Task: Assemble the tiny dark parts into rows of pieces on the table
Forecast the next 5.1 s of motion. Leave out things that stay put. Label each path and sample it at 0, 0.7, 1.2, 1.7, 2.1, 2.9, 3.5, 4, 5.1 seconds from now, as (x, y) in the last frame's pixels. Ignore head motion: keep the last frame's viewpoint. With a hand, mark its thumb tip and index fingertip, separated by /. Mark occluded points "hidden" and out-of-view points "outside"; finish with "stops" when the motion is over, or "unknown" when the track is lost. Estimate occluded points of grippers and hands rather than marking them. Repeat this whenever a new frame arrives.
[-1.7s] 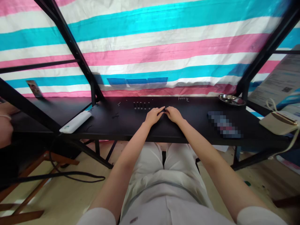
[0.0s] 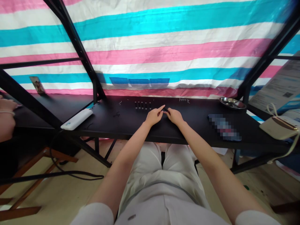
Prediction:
small dark cylindrical piece with silver tip: (165, 112) (166, 112) (161, 110) (151, 107) (151, 107) (153, 106) (153, 106) (153, 106) (151, 107)
left hand: (163, 112)/(164, 106) (163, 112)/(165, 111) (159, 109)/(161, 108) (147, 106)/(148, 104) (145, 107)/(147, 104) (162, 116)/(165, 112) unknown
right hand: (165, 112)/(167, 113) (166, 113)/(167, 112) (160, 112)/(161, 113) (151, 109)/(153, 111) (151, 109)/(153, 110) (168, 114)/(168, 112) (169, 115)/(169, 111) (169, 115)/(169, 111) (151, 110)/(154, 108)

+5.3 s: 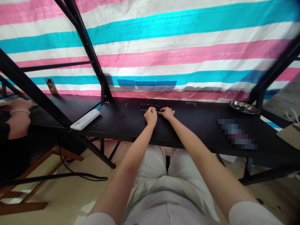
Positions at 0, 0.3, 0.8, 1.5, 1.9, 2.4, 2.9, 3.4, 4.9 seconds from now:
small dark cylindrical piece with silver tip: (157, 110) (157, 110) (167, 112) (169, 113) (170, 111) (169, 116) (179, 110) (187, 107) (188, 108)
left hand: (153, 109)/(157, 109) (154, 108)/(158, 110) (167, 113)/(166, 111) (165, 112)/(165, 113) (163, 112)/(164, 112) (167, 116)/(169, 116) (168, 117)/(169, 115) (167, 117)/(169, 116) (157, 111)/(155, 104)
right hand: (158, 112)/(159, 111) (162, 114)/(163, 113) (170, 116)/(171, 117) (172, 114)/(173, 115) (176, 114)/(176, 115) (169, 118)/(170, 118) (177, 113)/(177, 114) (186, 109)/(186, 110) (178, 115)/(179, 116)

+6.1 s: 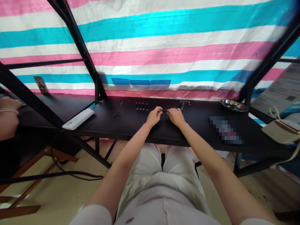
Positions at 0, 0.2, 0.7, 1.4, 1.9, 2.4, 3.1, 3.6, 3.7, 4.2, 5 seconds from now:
small dark cylindrical piece with silver tip: (165, 111) (165, 111) (164, 111) (163, 111) (164, 111) (163, 111) (165, 113) (180, 108) stops
right hand: (167, 113)/(167, 112) (167, 113)/(167, 113) (167, 113)/(167, 113) (166, 113)/(167, 113) (166, 113)/(168, 114) (167, 114)/(167, 113) (166, 115)/(166, 115) (180, 109)/(180, 110) (180, 110)/(180, 110) (179, 110)/(180, 110) (180, 111)/(182, 111)

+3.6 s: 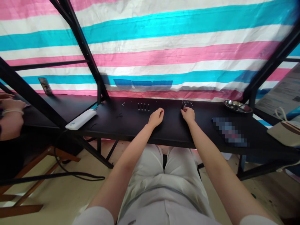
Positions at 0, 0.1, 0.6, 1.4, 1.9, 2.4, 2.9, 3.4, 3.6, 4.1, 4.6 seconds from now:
small dark cylindrical piece with silver tip: (149, 108) (149, 108) (149, 108) (149, 108) (149, 108) (148, 106) (150, 108) (166, 111) stops
left hand: (163, 113)/(164, 113) (163, 113)/(164, 113) (163, 114)/(164, 113) (162, 114)/(164, 113) (158, 112)/(160, 111) (150, 110)/(148, 102) (150, 109)/(151, 107) (162, 116)/(165, 114) stops
right hand: (182, 110)/(182, 111) (182, 110)/(182, 111) (181, 111)/(182, 111) (182, 111)/(184, 112) (183, 112)/(185, 113) (180, 111)/(180, 113) (179, 111)/(180, 113) (169, 113)/(168, 110) (169, 114)/(168, 115) (169, 115)/(169, 116) (171, 113)/(171, 115)

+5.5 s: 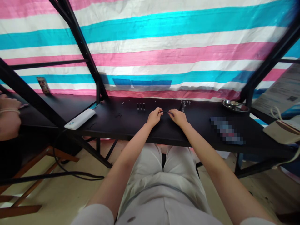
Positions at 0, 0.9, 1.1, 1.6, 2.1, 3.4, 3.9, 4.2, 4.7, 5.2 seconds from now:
small dark cylindrical piece with silver tip: (165, 112) (165, 114) (170, 112) (180, 110) (180, 110) (181, 111) (184, 111) (183, 111) (181, 111) (180, 110)
left hand: (162, 113)/(163, 112) (164, 116)/(165, 114) (164, 115)/(165, 113) (163, 116)/(164, 114) (163, 116)/(164, 114) (169, 117)/(170, 115) (184, 114)/(183, 114) (182, 113)/(182, 112) (179, 114)/(178, 112) (178, 112)/(177, 112)
right hand: (169, 114)/(169, 113) (167, 116)/(165, 115) (170, 113)/(170, 113) (180, 111)/(180, 112) (179, 111)/(180, 112) (185, 114)/(187, 114) (186, 114)/(187, 112) (184, 114)/(184, 112) stops

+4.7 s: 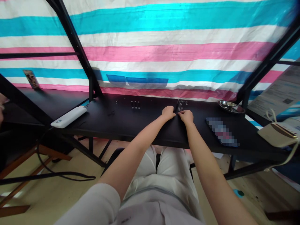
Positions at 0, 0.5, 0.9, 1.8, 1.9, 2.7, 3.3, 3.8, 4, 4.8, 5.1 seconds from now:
small dark cylindrical piece with silver tip: (139, 105) (139, 105) (139, 105) (139, 105) (139, 105) (139, 104) (156, 103) (160, 111) stops
left hand: (175, 114)/(174, 112) (174, 112)/(173, 112) (175, 111)/(174, 111) (173, 114)/(171, 112) (168, 116)/(167, 114) (140, 103)/(141, 102) (154, 102)/(155, 102) (157, 108)/(158, 110) (157, 109)/(158, 110) (155, 109)/(156, 111) (153, 108)/(154, 109)
right hand: (178, 113)/(179, 113) (178, 113)/(180, 112) (178, 113)/(180, 112) (178, 113)/(180, 112) (177, 113)/(180, 113) (181, 111)/(183, 110) (180, 107)/(180, 106) (164, 111)/(164, 112) (162, 113)/(162, 114) (162, 114)/(162, 112) (163, 115)/(163, 114)

